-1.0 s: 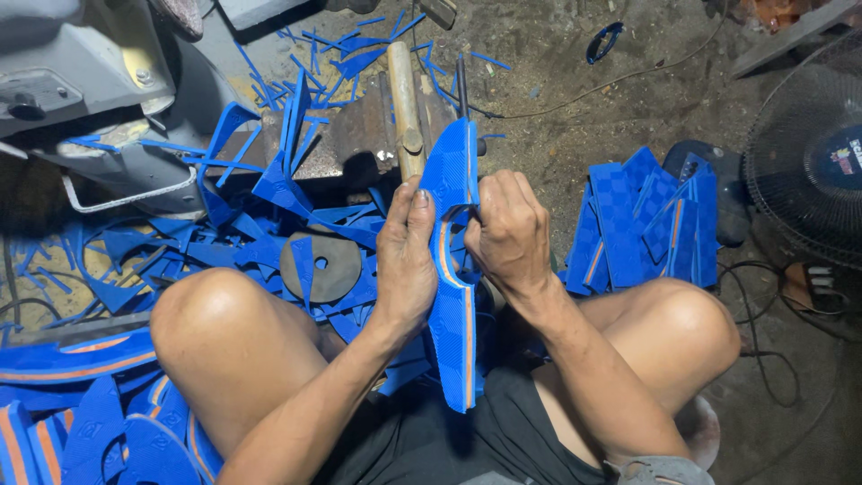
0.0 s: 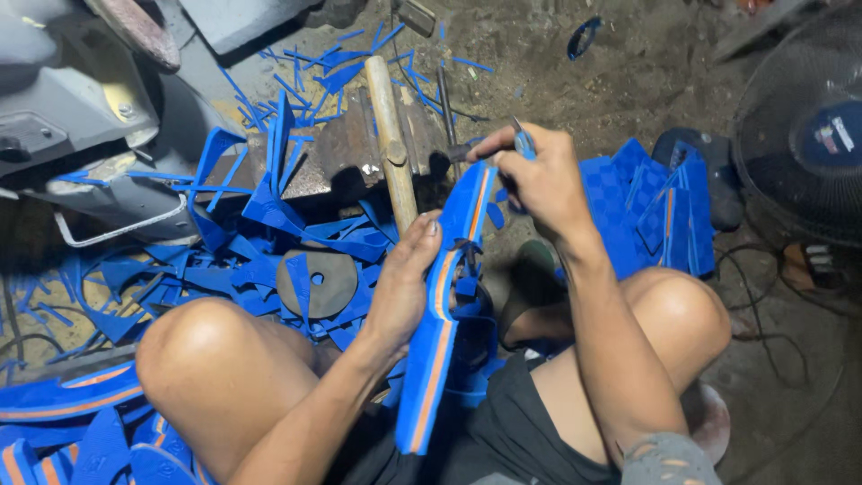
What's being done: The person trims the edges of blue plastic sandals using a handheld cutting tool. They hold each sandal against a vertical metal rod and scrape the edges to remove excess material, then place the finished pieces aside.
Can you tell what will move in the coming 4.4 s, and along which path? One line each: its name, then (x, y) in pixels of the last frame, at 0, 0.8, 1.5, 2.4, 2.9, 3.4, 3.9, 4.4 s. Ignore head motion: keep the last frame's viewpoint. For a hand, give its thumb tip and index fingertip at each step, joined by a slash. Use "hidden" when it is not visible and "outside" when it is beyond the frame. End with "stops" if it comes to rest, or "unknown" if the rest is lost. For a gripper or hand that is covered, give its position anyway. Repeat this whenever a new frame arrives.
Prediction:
notched blue sandal piece with orange stripe: (442, 299) (343, 178) (337, 185) (376, 182) (310, 215) (25, 480) outside (88, 474)
small blue-handled cutting tool: (523, 141) (494, 210) (433, 273) (449, 250) (456, 239) (462, 258) (465, 267) (498, 255)
left hand: (439, 229)/(459, 220) (334, 174)/(358, 159) (315, 167)/(330, 153) (366, 179)/(379, 169) (285, 185)/(294, 168) (81, 476)/outside (167, 481)/(109, 475) (218, 459)/(155, 457)
right hand: (497, 155)/(485, 146) (446, 229)/(459, 200) (446, 282)/(431, 255) (422, 246)/(426, 231) (444, 251)/(447, 241) (455, 272)/(473, 270) (460, 277)/(477, 256) (496, 266)/(514, 249)

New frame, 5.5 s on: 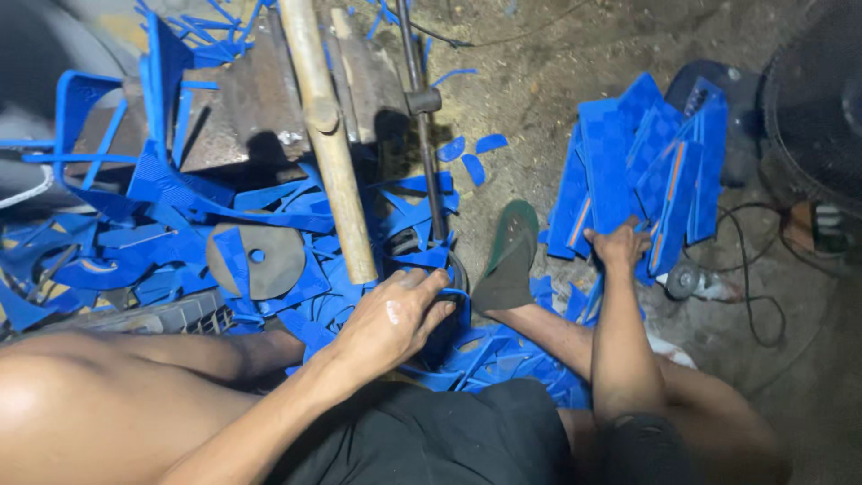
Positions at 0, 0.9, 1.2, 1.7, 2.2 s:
small blue-handled cutting tool: hidden (419, 288) (390, 278) (337, 288) (309, 263)
rectangular layered blue foam blank: (606, 168) (300, 135) (240, 138) (251, 108) (265, 128)
left hand: (449, 309)/(442, 285) (261, 154)/(290, 116) (169, 130)/(250, 134) (186, 115)/(242, 102) (185, 124)/(255, 111)
right hand: (576, 221)/(650, 201) (373, 296)/(366, 246) (380, 253)/(347, 229) (353, 289)/(305, 263) (337, 268)/(294, 238)

